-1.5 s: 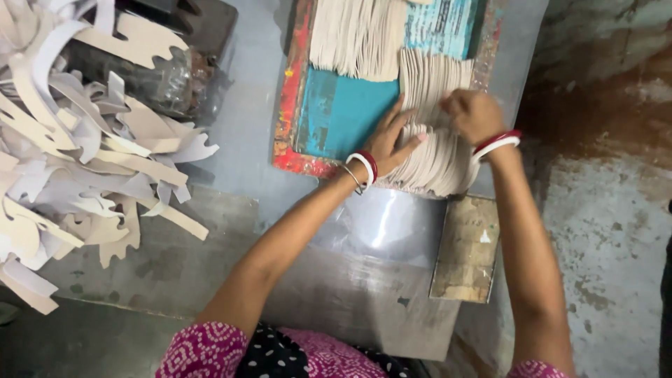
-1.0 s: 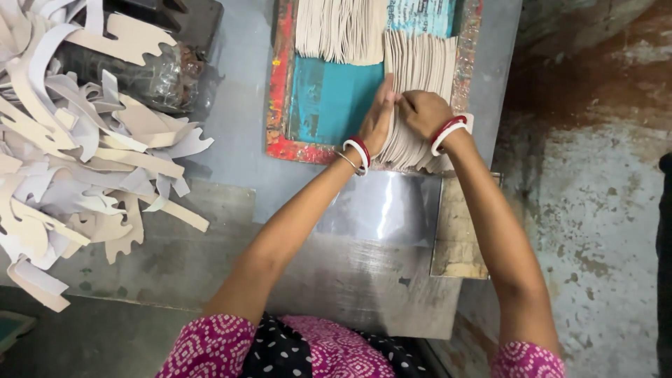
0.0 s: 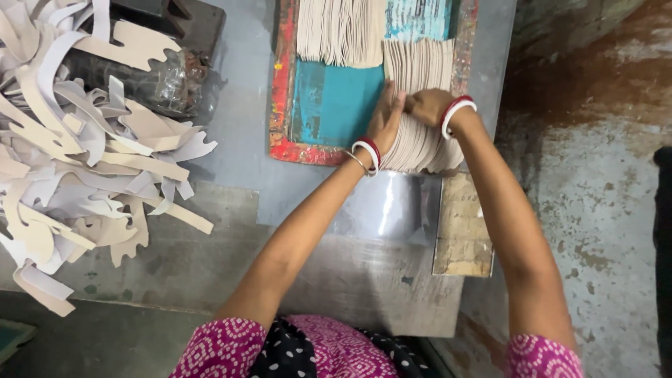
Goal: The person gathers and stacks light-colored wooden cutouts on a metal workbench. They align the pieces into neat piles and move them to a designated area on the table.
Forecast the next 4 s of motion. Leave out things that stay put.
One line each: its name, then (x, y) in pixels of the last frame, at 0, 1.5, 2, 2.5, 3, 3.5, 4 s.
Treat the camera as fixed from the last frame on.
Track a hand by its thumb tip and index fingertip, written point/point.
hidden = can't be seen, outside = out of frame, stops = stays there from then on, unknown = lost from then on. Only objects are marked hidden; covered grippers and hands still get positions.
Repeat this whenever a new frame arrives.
left hand: (399, 94)/(391, 80) (400, 110)/(401, 85) (400, 109)/(402, 84) (419, 118)/(399, 82) (421, 118)/(393, 79) stops
right hand: (407, 96)/(416, 107) (408, 94)/(413, 107) (411, 90)/(412, 104) (428, 85)/(430, 103) (434, 89)/(441, 110) (424, 72)/(432, 84) (393, 52)/(393, 62)

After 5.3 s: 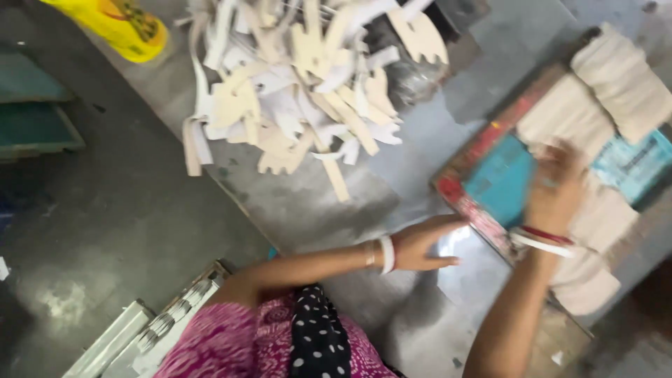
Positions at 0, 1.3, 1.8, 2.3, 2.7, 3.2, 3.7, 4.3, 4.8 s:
beige and white long-tailed cutout: hidden hidden (318, 209) (337, 220) (356, 208) (382, 273) (437, 287) stops
bunch of long-tailed cutouts: hidden hidden hidden hidden (424, 201) (381, 207) (390, 211) (400, 208) (325, 203)
curved beige cutout: hidden hidden (307, 233) (342, 244) stops
white long-tailed cutout: hidden hidden (262, 209) (295, 232) stops
left hand: (457, 264)/(469, 221) (248, 204)/(251, 190) (283, 224)/(283, 209) (300, 249)/(306, 239) (291, 243)/(303, 237) (341, 235)/(349, 226) (375, 203)/(377, 198) (371, 215)/(373, 207) (334, 218)/(335, 214)
right hand: (544, 167)/(554, 148) (351, 21)/(333, 12) (342, 234)/(357, 196) (352, 233)/(361, 222) (372, 233)/(372, 223) (397, 278)/(385, 273) (460, 344)/(449, 319) (413, 278)/(419, 268) (334, 272)/(331, 249)

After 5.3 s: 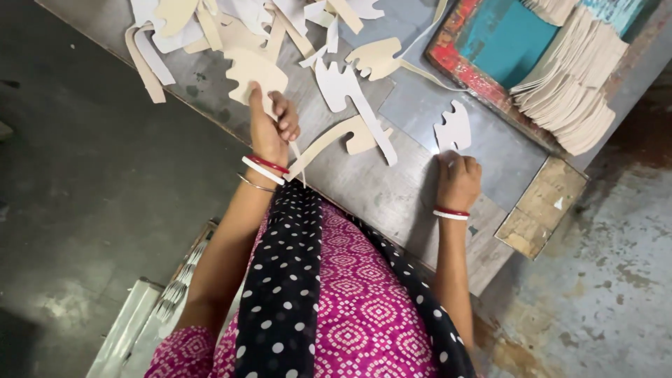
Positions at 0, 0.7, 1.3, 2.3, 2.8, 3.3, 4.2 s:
beige and white long-tailed cutout: (454, 139) (485, 146) (458, 165) stops
bunch of long-tailed cutouts: (260, 86) (229, 103) (256, 126) (256, 119) (254, 126) (267, 131) (266, 117)
curved beige cutout: (352, 133) (352, 133) (352, 133) (351, 114) (345, 118) (278, 115) hidden
white long-tailed cutout: (349, 94) (349, 94) (308, 95) hidden hidden hidden hidden
left hand: (254, 83)/(276, 110) (235, 111)/(252, 124) (254, 125)/(274, 140) (259, 120)/(285, 133) (270, 136)/(283, 121) (280, 128)/(302, 132) (264, 115)/(284, 128)
right hand: (444, 158)/(455, 153) (490, 165)/(491, 157) (352, 116)/(357, 105) (336, 137)/(349, 124) (345, 148)/(345, 132) (303, 165)/(283, 150) (302, 153)/(307, 171)

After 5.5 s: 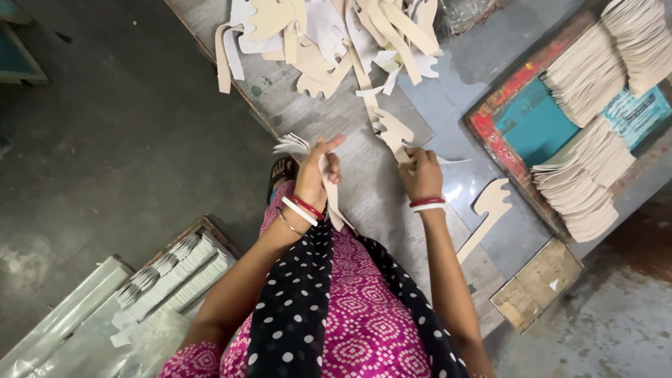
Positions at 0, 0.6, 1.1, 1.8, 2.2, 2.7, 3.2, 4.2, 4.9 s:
bunch of long-tailed cutouts: (317, 163) (326, 157) (322, 153) (333, 161) (324, 156) (295, 165) (284, 159) (352, 162) (327, 154)
beige notched cutout: (397, 136) (332, 139) hidden hidden hidden hidden hidden hidden hidden
beige long-tailed cutout: hidden hidden (356, 123) (509, 220) (525, 225) (501, 216) stops
cream long-tailed cutout: hidden hidden hidden hidden hidden hidden (388, 55) (417, 125) (330, 147)
straight beige cutout: hidden hidden hidden hidden hidden hidden (385, 65) (371, 135) (371, 135)
left hand: (319, 141)/(340, 142) (341, 144)/(357, 157) (328, 140)/(327, 150) (344, 140)/(351, 145) (333, 138)/(341, 142) (301, 149)/(310, 151) (291, 148)/(303, 153) (364, 155)/(373, 168) (333, 143)/(344, 160)
right hand: (402, 164)/(410, 152) (356, 165)/(354, 164) (364, 148)/(379, 135) (504, 236)/(491, 240) (510, 237)/(495, 243) (465, 135)/(475, 127) (399, 101)/(416, 84) (419, 152)/(433, 141) (349, 202)/(351, 185)

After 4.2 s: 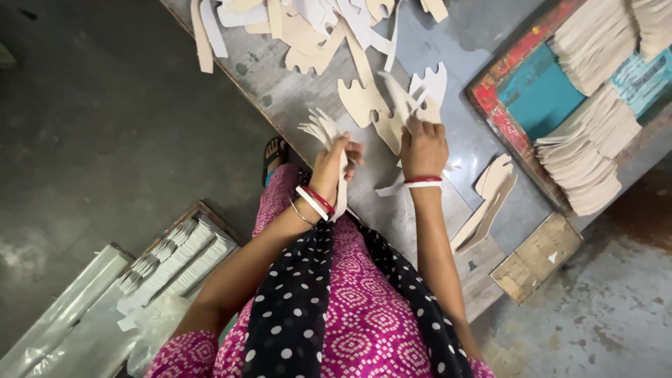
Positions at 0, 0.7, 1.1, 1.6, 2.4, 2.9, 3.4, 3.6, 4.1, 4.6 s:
bunch of long-tailed cutouts: (334, 147) (307, 141) (286, 132) (425, 138) (511, 171) (540, 158) (506, 186) (503, 186) (505, 183) (532, 141)
cream long-tailed cutout: (402, 100) (309, 132) hidden hidden hidden hidden hidden hidden hidden hidden
beige long-tailed cutout: (388, 130) (388, 130) (405, 136) (517, 197) (485, 217) (485, 217) (482, 227) (483, 224) (486, 201) (486, 201)
left hand: (347, 138)/(357, 151) (312, 129)/(326, 145) (302, 121)/(309, 140) (447, 157)/(443, 161) (496, 180)/(497, 177) (533, 174)/(523, 165) (486, 190)/(493, 184) (491, 182)/(491, 181) (490, 180)/(493, 180) (523, 158)/(514, 161)
right hand: (406, 129)/(421, 116) (334, 190)/(335, 171) (406, 145)/(412, 138) (512, 207)/(516, 209) (500, 210)/(514, 209) (500, 207)/(506, 210) (485, 206)/(496, 208) (472, 229)/(480, 230) (499, 251)/(512, 251) (462, 216)/(482, 208)

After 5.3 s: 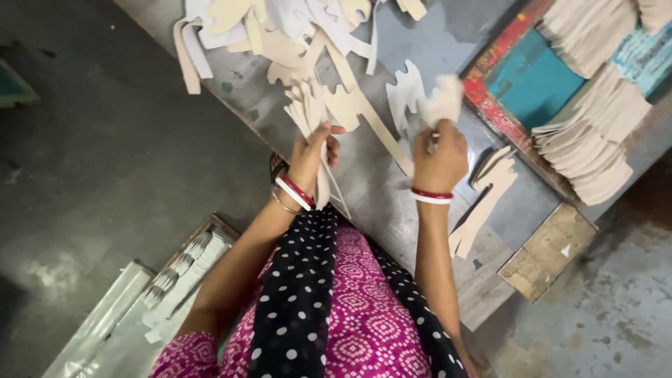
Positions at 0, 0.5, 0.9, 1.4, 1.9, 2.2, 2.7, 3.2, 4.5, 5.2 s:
bunch of long-tailed cutouts: (313, 126) (311, 128) (330, 123) (306, 127) (306, 126) (342, 129) (331, 136) (352, 125) (528, 166) (332, 121)
cream notched cutout: (443, 105) (499, 100) (420, 94) (315, 107) (313, 101) hidden hidden hidden hidden hidden
bent white and beige cutout: (425, 116) (447, 112) (443, 124) (443, 124) (443, 124) (443, 124) (443, 124) (496, 138) (482, 217) (498, 190)
white notched cutout: (405, 94) (405, 94) (405, 94) (405, 94) (405, 94) (405, 94) (405, 94) (405, 94) (405, 94) (446, 99)
left hand: (326, 124)/(343, 134) (328, 129)/(341, 137) (335, 128)/(361, 133) (317, 119)/(329, 129) (322, 113)/(326, 128) (348, 138)/(345, 169) (325, 128)/(375, 151) (371, 140)/(393, 129) (512, 177)/(511, 168) (346, 114)/(365, 131)
right hand: (423, 130)/(425, 132) (486, 114)/(495, 114) (425, 129)/(429, 114) (337, 174)/(333, 149) (347, 201)/(341, 177) (373, 139)/(391, 112) (364, 142)/(370, 122) (483, 163)/(482, 159) (471, 249)/(476, 259) (451, 135)/(455, 126)

